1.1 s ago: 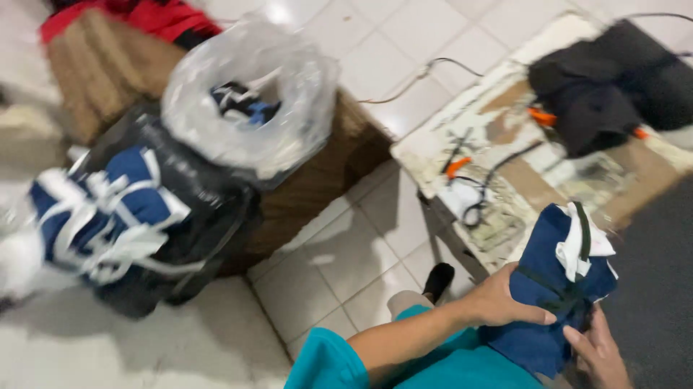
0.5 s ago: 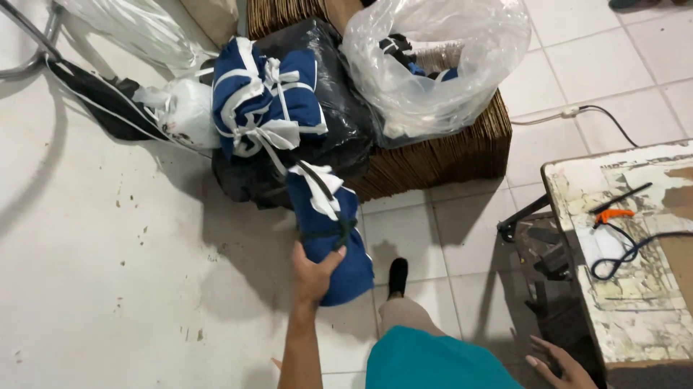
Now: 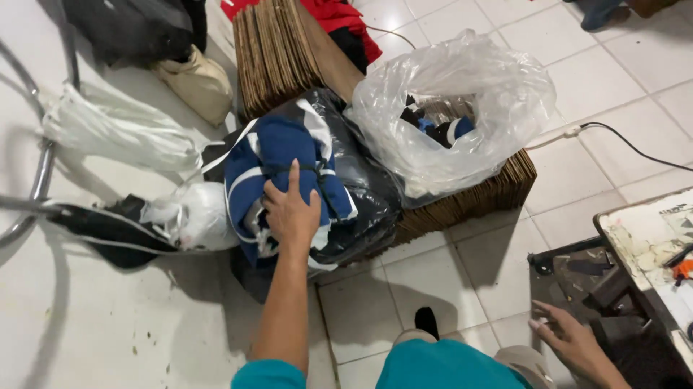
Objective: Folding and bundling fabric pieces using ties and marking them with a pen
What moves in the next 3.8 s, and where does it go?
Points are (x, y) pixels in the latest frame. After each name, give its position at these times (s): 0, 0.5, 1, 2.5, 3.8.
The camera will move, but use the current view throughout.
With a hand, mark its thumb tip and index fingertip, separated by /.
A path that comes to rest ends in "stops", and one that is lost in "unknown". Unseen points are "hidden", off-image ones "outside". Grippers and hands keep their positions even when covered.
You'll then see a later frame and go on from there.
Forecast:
white and navy fabric bundle with black tie: hidden hidden hidden (426, 164) (460, 102)
large clear plastic bag: (449, 113) (449, 113) (449, 113) (446, 75) (450, 80)
left hand: (313, 193)/(290, 164) (315, 198)/(288, 173) (413, 120)/(360, 103) (383, 66)/(362, 59) (375, 86)/(353, 88)
right hand: (534, 323)/(532, 304) (541, 217)/(536, 202) (435, 150)/(425, 142) (422, 163)/(429, 162) (462, 93)/(456, 93)

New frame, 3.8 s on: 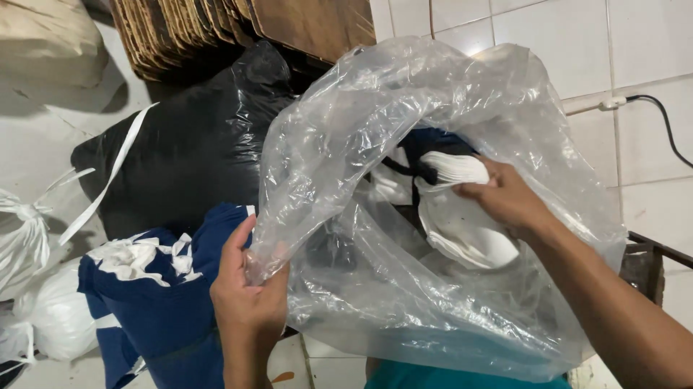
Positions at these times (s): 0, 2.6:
white and navy fabric bundle with black tie: (449, 197) outside
large clear plastic bag: (433, 211) (468, 321)
left hand: (286, 251)/(255, 216) outside
right hand: (457, 187)/(450, 166) outside

